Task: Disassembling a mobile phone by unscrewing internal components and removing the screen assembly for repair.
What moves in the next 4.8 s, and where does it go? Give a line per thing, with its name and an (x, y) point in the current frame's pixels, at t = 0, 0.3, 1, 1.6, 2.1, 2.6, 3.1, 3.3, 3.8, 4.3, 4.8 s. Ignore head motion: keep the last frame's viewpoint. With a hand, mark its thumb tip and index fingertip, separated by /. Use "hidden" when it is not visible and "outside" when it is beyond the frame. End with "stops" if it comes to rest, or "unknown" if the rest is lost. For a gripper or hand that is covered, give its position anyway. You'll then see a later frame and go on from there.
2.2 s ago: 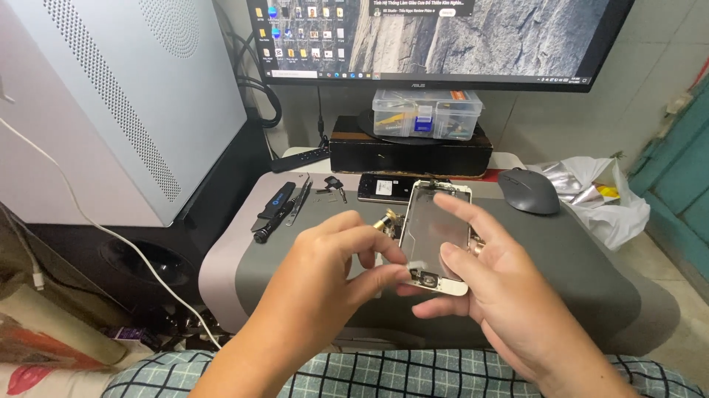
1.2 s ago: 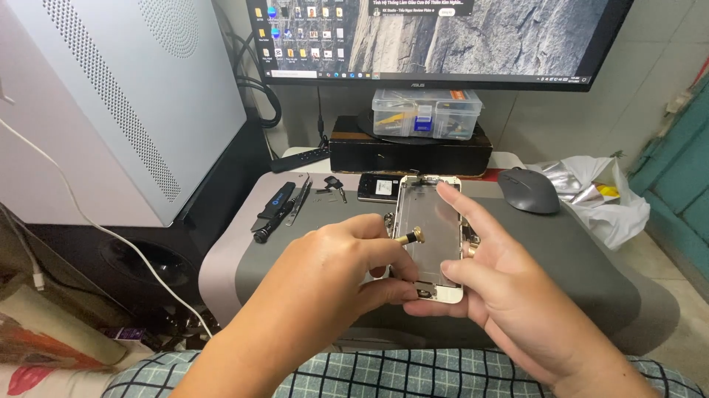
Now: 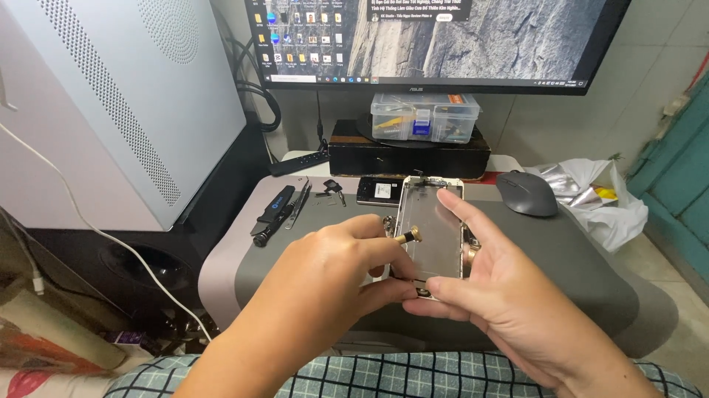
gold precision screwdriver: (399, 240) (349, 219) (266, 221) (271, 213) (276, 214) (284, 224) (285, 226) (285, 225) (286, 226) (285, 222) (360, 229)
left hand: (403, 298)/(400, 286) (382, 251)/(380, 249) (271, 223)/(228, 176) (282, 212)/(239, 186) (288, 215)/(251, 188) (293, 224)/(258, 193) (297, 224)/(260, 192) (298, 225)/(260, 192) (296, 226)/(260, 192) (297, 222)/(257, 185) (377, 242)/(336, 163)
right hand: (431, 287)/(432, 194) (437, 284)/(446, 189) (439, 297)/(426, 232) (440, 293)/(433, 223) (440, 295)/(432, 226) (440, 295)/(434, 227) (438, 294)/(432, 226) (437, 293)/(432, 225) (436, 292)/(430, 225) (435, 292)/(430, 224) (425, 288)/(422, 222)

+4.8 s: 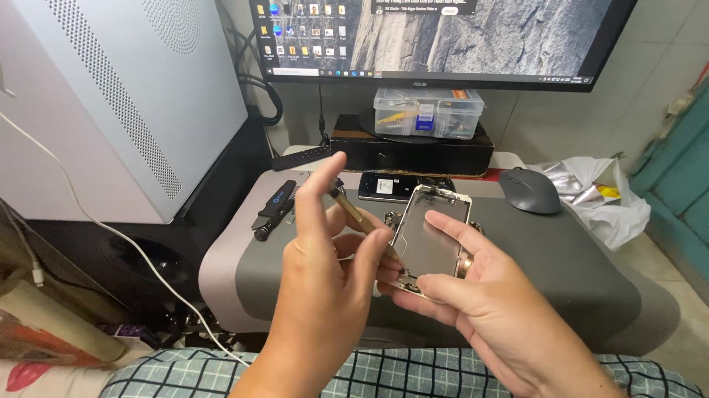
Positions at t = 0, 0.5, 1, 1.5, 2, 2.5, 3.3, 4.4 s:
white phone screen assembly: (430, 242) (429, 246) (429, 246) (432, 250) (432, 251) (432, 254) (436, 246) (440, 223)
gold precision screwdriver: (362, 224) (373, 230) (381, 230) (403, 234) (400, 228) (402, 234) (282, 206) (324, 195)
left hand: (379, 238)/(339, 158) (385, 241)/(359, 155) (387, 246)/(380, 159) (398, 257)/(434, 175) (415, 248)/(429, 175) (396, 260)/(425, 172) (293, 211)/(254, 165) (329, 194)/(291, 158)
right hand: (426, 284)/(424, 218) (423, 286)/(421, 222) (422, 285)/(421, 222) (425, 286)/(422, 224) (421, 288)/(421, 225) (426, 294)/(421, 229) (433, 293)/(435, 227) (415, 260)/(411, 242)

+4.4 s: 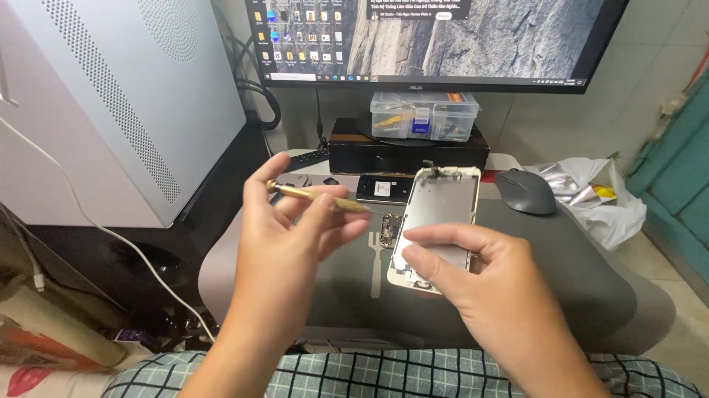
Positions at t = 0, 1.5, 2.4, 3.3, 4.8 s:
white phone screen assembly: (436, 224) (444, 216) (437, 225) (479, 217) (482, 225)
gold precision screwdriver: (320, 198) (349, 209) (354, 209) (401, 220) (420, 255)
left hand: (324, 197)/(287, 162) (348, 204)/(309, 162) (359, 211)/(318, 141) (414, 225)/(357, 138) (409, 248)/(432, 206)
right hand: (412, 262)/(408, 244) (423, 255)/(424, 257) (416, 263)/(417, 264) (513, 190)/(453, 191) (520, 204)/(461, 193)

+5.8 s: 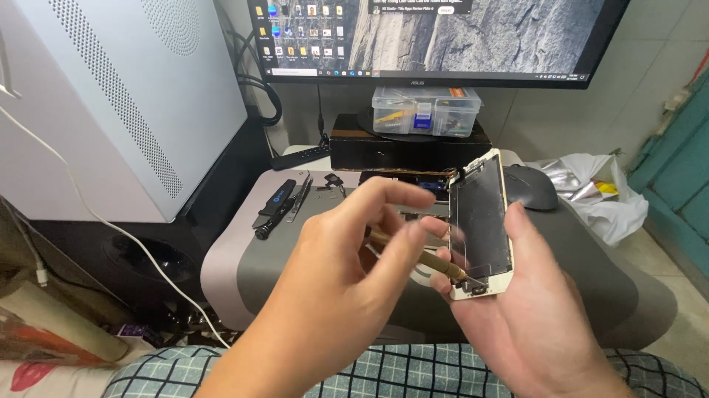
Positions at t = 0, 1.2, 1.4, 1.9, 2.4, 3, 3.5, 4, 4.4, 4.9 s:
white phone screen assembly: (480, 226) (447, 252) (441, 258) (486, 249) (515, 218) (523, 239) (542, 247) stops
gold precision screwdriver: (427, 259) (370, 290) (372, 291) (332, 246) (301, 209) (300, 223) (288, 186) (323, 170) (324, 165) (394, 217)
open phone chassis: hidden (432, 232) (432, 232) (432, 232) (432, 232) (432, 232) (425, 233) (418, 240) (415, 251) (411, 254)
left hand: (423, 235)/(432, 213) (408, 275)/(414, 294) (412, 293)/(415, 303) (376, 268)/(390, 267) (313, 207)/(322, 197) (318, 224)/(327, 243) (293, 188)/(313, 207) (311, 180)/(308, 180) (314, 183)/(313, 179) (393, 235)/(393, 226)
right hand: (517, 205)/(454, 200) (463, 257)/(429, 229) (452, 263)/(432, 240) (478, 251)/(493, 227) (514, 253)/(533, 199) (523, 258)/(535, 231) (433, 255)/(436, 213) (419, 266)/(437, 233) (415, 251)/(430, 245) (419, 222)/(411, 235)

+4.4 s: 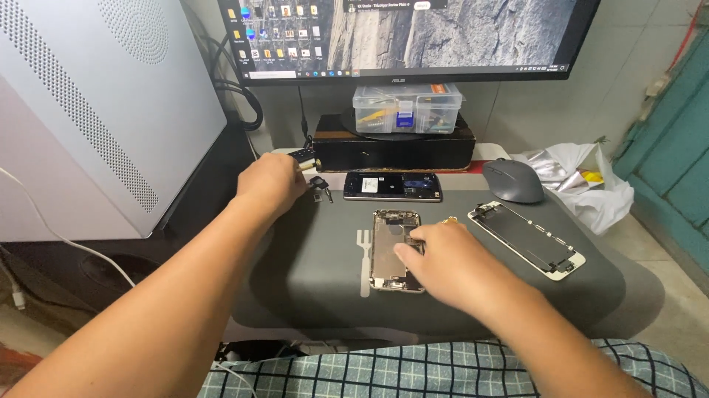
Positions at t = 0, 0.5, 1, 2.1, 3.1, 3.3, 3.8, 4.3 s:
gold precision screwdriver: (305, 166) (376, 217) (373, 223) (346, 227) (345, 242) (354, 245) (354, 243) (283, 189)
small dark metal cover plate: hidden (393, 223) (391, 228) (380, 231) (377, 259) (379, 263) (378, 262) hidden
left hand: (295, 186)/(294, 181) (375, 236)/(374, 226) (377, 237)/(374, 229) (363, 236)/(363, 236) (360, 263)/(361, 262) (363, 263)/(361, 262) (367, 265)/(363, 261) (294, 196)/(320, 203)
right hand: (399, 250)/(415, 242) (402, 221)/(395, 234) (400, 227)/(397, 245) (399, 224)/(388, 241) (382, 282)/(383, 250) (385, 274)/(384, 255) (388, 264)/(387, 261) (386, 264)/(383, 261)

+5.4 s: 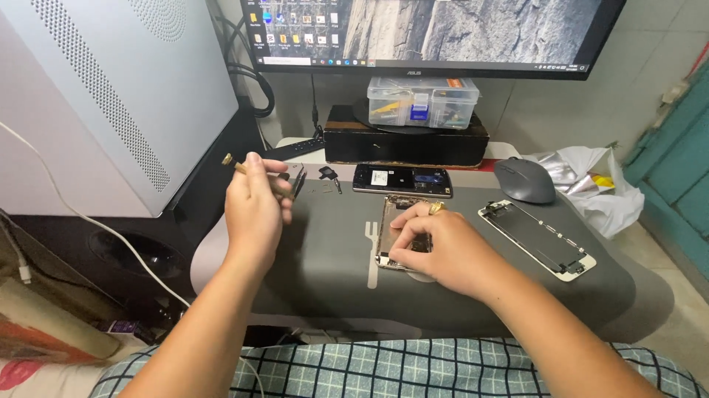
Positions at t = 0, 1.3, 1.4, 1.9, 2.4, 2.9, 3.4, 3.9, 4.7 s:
gold precision screwdriver: (255, 177) (271, 169) (269, 168) (335, 186) (339, 189) (346, 190) (356, 194) stops
left hand: (248, 156)/(284, 170) (287, 177)/(281, 168) (288, 174)/(280, 165) (345, 185)/(335, 174) (346, 186)/(338, 177) (355, 190)/(345, 178) (363, 195)/(354, 184) (364, 197)/(356, 185) (368, 199)/(358, 189)
right hand: (398, 261)/(401, 259) (405, 242)/(398, 231) (406, 241)/(398, 229) (405, 221)/(399, 216) (406, 227)/(398, 213) (399, 227)/(398, 215) (399, 229)/(399, 221) stops

